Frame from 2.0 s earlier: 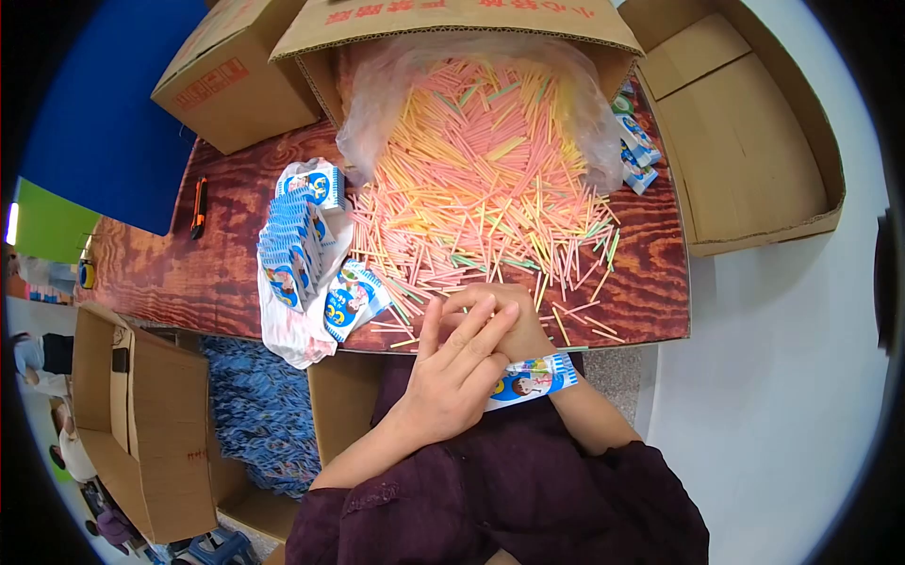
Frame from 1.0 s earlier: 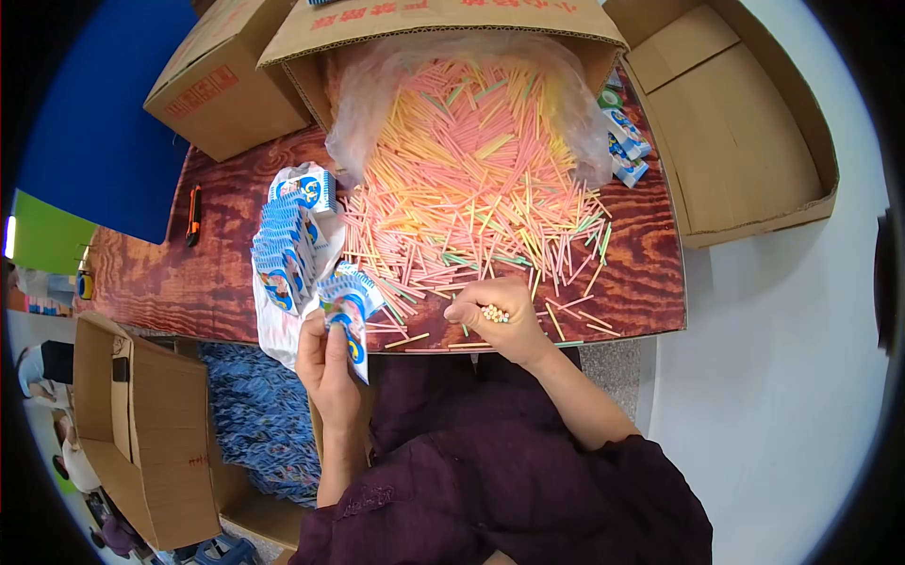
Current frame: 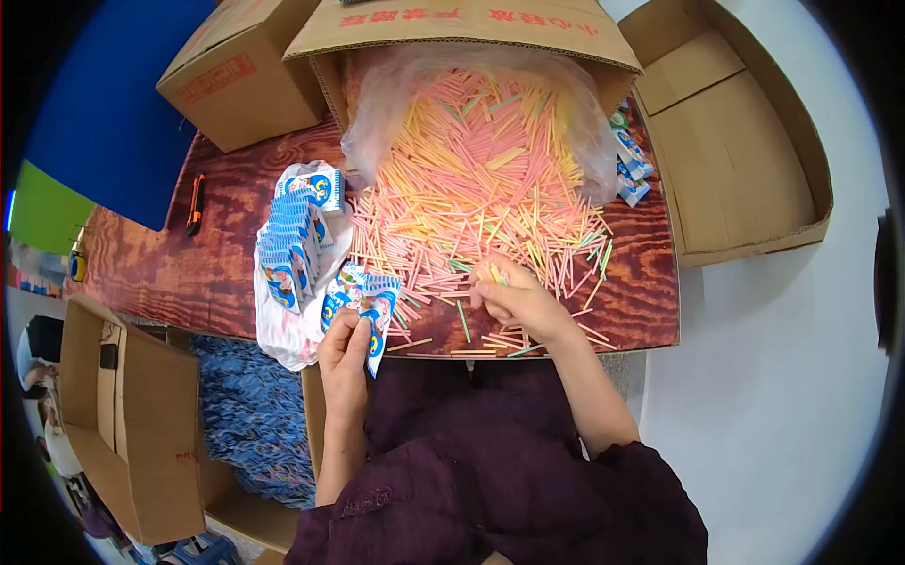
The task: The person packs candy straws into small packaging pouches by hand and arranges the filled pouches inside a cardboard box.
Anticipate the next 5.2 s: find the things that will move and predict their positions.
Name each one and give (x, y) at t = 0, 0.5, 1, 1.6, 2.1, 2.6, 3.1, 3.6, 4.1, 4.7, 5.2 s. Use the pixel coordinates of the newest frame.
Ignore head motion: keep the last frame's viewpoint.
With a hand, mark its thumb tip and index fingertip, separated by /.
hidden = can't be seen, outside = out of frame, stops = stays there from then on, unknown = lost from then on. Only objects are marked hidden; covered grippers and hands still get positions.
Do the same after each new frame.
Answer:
blue and white candy pouch: (376, 319) (391, 314) (464, 326) (460, 335) (452, 339) (442, 360) (269, 319) (278, 285) stops
blue and white candy pouch: (341, 298) (341, 298) (341, 298) (341, 298) (341, 298) (341, 298) (341, 298) (341, 298) (341, 298) (353, 298) (349, 331)
bunch of candy straws: (493, 277) (543, 227) (562, 234) (492, 297) (460, 317) hidden hidden hidden hidden hidden hidden
left hand: (362, 324)/(372, 328) (383, 318)/(386, 327) (436, 325)/(441, 318) (440, 332)/(444, 327) (432, 335)/(438, 320) (429, 352)/(435, 340) (252, 301)/(258, 300) (269, 285)/(261, 266) (350, 303)/(331, 304) (329, 302)/(326, 308) (361, 344)/(341, 307)
right hand: (477, 283)/(473, 280) (520, 223)/(510, 222) (540, 219)/(518, 232) (512, 240)/(440, 286) (427, 342)/(405, 295) (440, 347)/(416, 323) (417, 355)/(403, 333) (417, 356)/(407, 337) (431, 349)/(423, 331) (441, 355)/(435, 336) (370, 333)/(376, 326)

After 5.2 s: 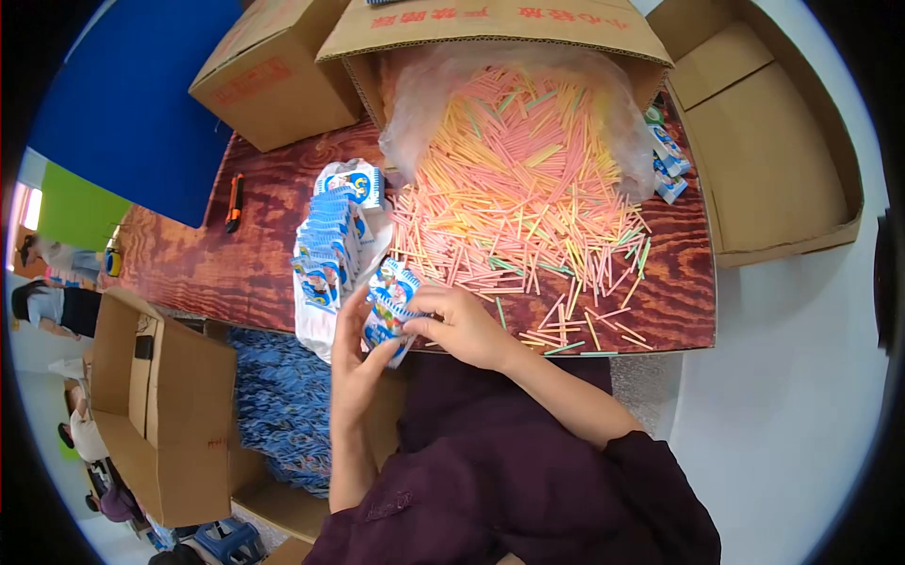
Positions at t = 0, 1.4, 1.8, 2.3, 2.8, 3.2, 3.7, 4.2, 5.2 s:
blue and white candy pouch: (387, 325) (374, 304) (365, 306) (426, 280) (535, 220) (459, 215) (495, 237) (509, 239) (448, 264)
bunch of candy straws: hidden hidden hidden (533, 217) (541, 219) (548, 220) (557, 212) (569, 214) (545, 300)
left hand: (398, 338)/(379, 302) (359, 315)/(365, 315) (350, 317)/(357, 316) (409, 287)/(416, 285) (515, 222)/(522, 230) (459, 239)/(475, 215) (498, 248)/(514, 236) (503, 251)/(508, 255) (443, 287)/(462, 272)
right hand: (407, 327)/(414, 320) (422, 258)/(423, 239) (433, 237)/(443, 230) (528, 201)/(511, 210) (512, 242)/(507, 250) (535, 210)/(531, 229) (560, 188)/(538, 201) (575, 190)/(552, 202) (505, 287)/(497, 277)

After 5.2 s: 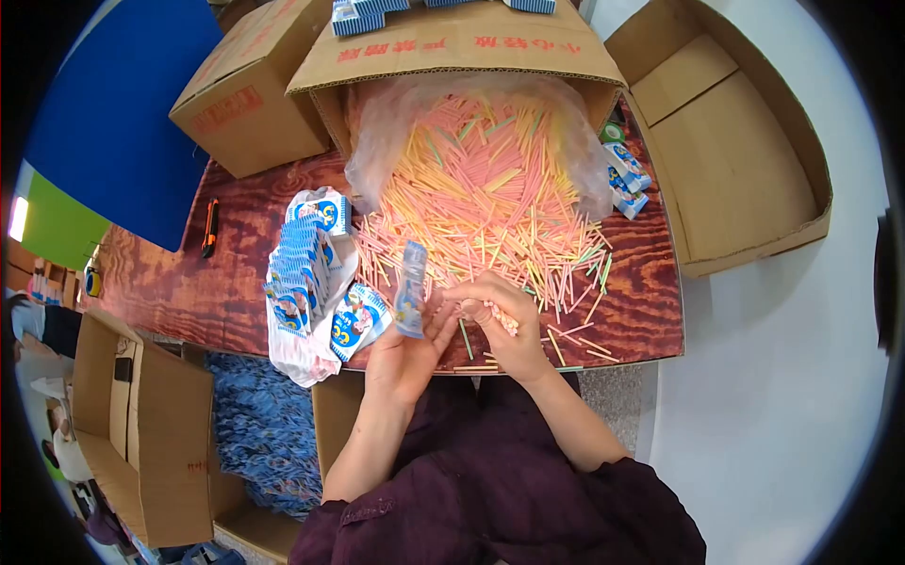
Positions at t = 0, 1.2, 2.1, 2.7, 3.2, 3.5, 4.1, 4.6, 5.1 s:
blue and white candy pouch: (410, 288) (381, 303) (534, 355) (416, 331) (411, 335) (417, 333) (409, 332) (413, 334) (423, 340)
bunch of candy straws: (501, 318) (506, 279) (506, 311) (506, 336) stops
left hand: (405, 310)/(424, 295) (374, 321)/(375, 319) (504, 360)/(499, 352) (396, 339)/(394, 341) (394, 345)/(393, 349) (395, 340)/(398, 332) (389, 341)/(390, 338) (393, 344)/(395, 341) (400, 347)/(401, 339)
right hand: (461, 307)/(454, 298) (484, 273)/(476, 277) (467, 321)/(463, 317) (464, 328)/(457, 322) (465, 327)/(456, 324) stops

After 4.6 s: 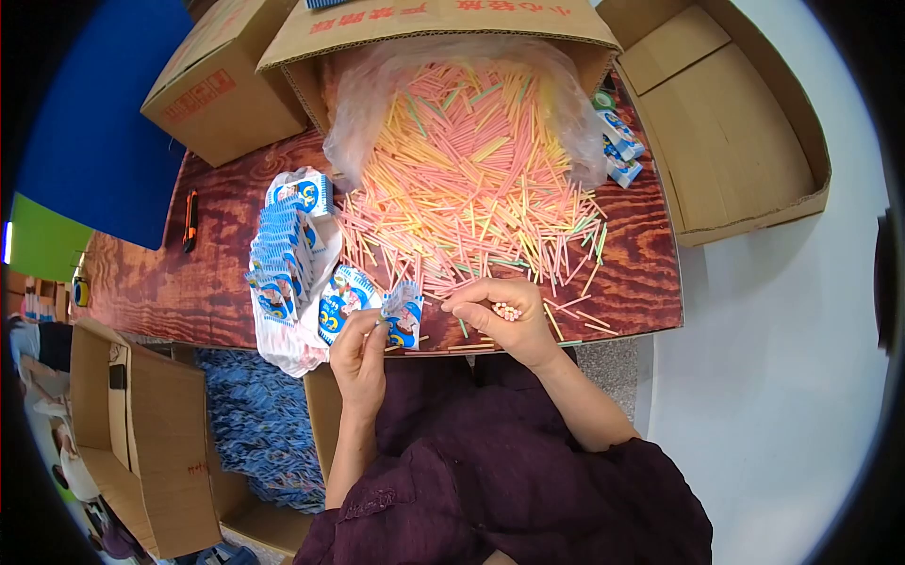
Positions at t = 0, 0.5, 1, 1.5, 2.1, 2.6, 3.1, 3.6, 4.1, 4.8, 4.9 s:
blue and white candy pouch: (403, 315) (414, 322) (446, 325) (448, 332) (421, 335) (377, 359) (254, 339) (266, 299) stops
blue and white candy pouch: (345, 299) (345, 299) (345, 299) (345, 299) (345, 299) (345, 299) (345, 299) (345, 299) (345, 299) (343, 312) (354, 319)
bunch of candy straws: (506, 311) (506, 307) (495, 275) (453, 302) (414, 329) hidden hidden hidden hidden hidden hidden
left hand: (382, 328)/(384, 324) (390, 331)/(391, 322) (414, 332)/(418, 323) (423, 335)/(430, 328) (400, 335)/(404, 324) (366, 355)/(362, 342) (237, 326)/(240, 325) (246, 304)/(238, 295) (338, 307)/(329, 310) (353, 322)/(329, 307) (348, 329)/(336, 322)
right hand: (457, 310)/(449, 309) (458, 309)/(452, 308) (531, 207)/(452, 250) (478, 258)/(415, 301) (401, 346)/(388, 277) (366, 363)/(355, 344) (375, 333)/(372, 326) (348, 323)/(337, 303) (371, 315)/(367, 301) (363, 307)/(361, 308) (366, 316)/(368, 317)

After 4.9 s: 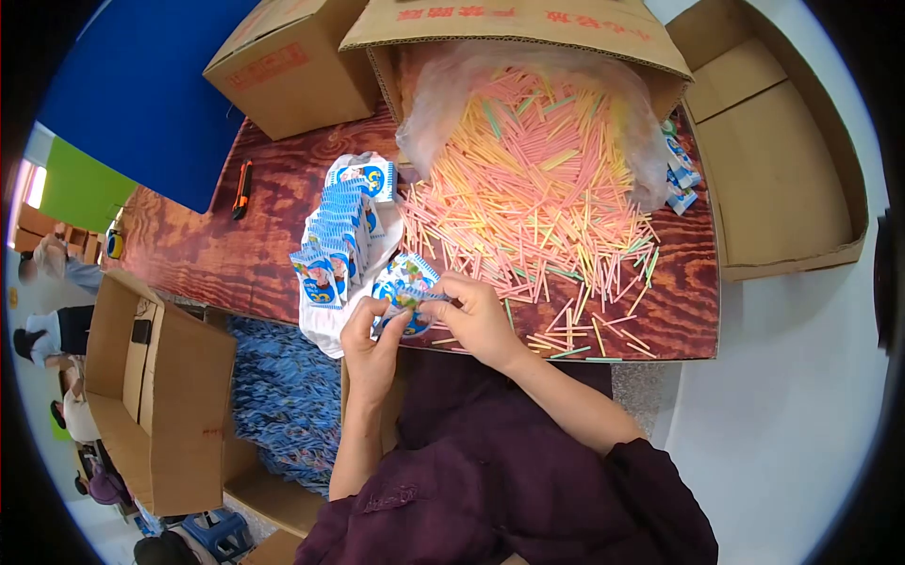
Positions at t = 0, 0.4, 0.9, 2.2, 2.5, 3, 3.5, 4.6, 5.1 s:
blue and white candy pouch: (407, 308) (443, 311) (455, 302) (448, 299) (449, 293) (535, 275) (498, 261) (456, 284) (462, 279)
bunch of candy straws: hidden hidden hidden (575, 201) (561, 224) (558, 252) (554, 287) (570, 235) (589, 205)
left hand: (402, 317)/(391, 309) (422, 306)/(423, 310) (433, 303)/(434, 303) (429, 303)/(428, 304) (429, 295)/(436, 296) (521, 264)/(526, 267) (494, 266)/(514, 251) (453, 295)/(471, 295) (458, 287)/(476, 290)
right hand: (425, 306)/(426, 308) (463, 289)/(471, 294) (542, 258)/(553, 219) (560, 183)/(540, 176) (547, 223)/(528, 221) (542, 249)/(527, 255) (527, 278)/(535, 273) (559, 231)/(551, 231) (568, 201)/(565, 199)

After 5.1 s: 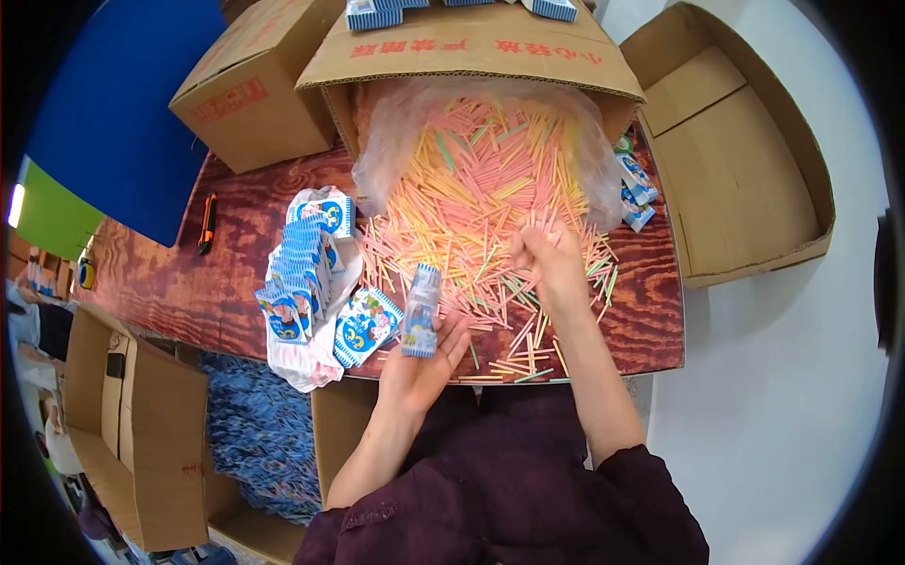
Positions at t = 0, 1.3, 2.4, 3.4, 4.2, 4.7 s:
blue and white candy pouch: (421, 311) (521, 393) (429, 352) (441, 361) (443, 367) (411, 381)
bunch of candy straws: (542, 233) hidden (520, 352) (493, 313) (450, 350) hidden
left hand: (417, 320)/(435, 323) (482, 384)/(486, 379) (405, 362)/(408, 365) (416, 361)/(416, 355) (427, 365)/(430, 355) (424, 383)/(427, 356)
right hand: (521, 230)/(518, 229) (474, 342)/(475, 336) (477, 332)/(469, 322) (493, 267)/(443, 296) (423, 376)/(401, 330) (437, 364)/(424, 356)

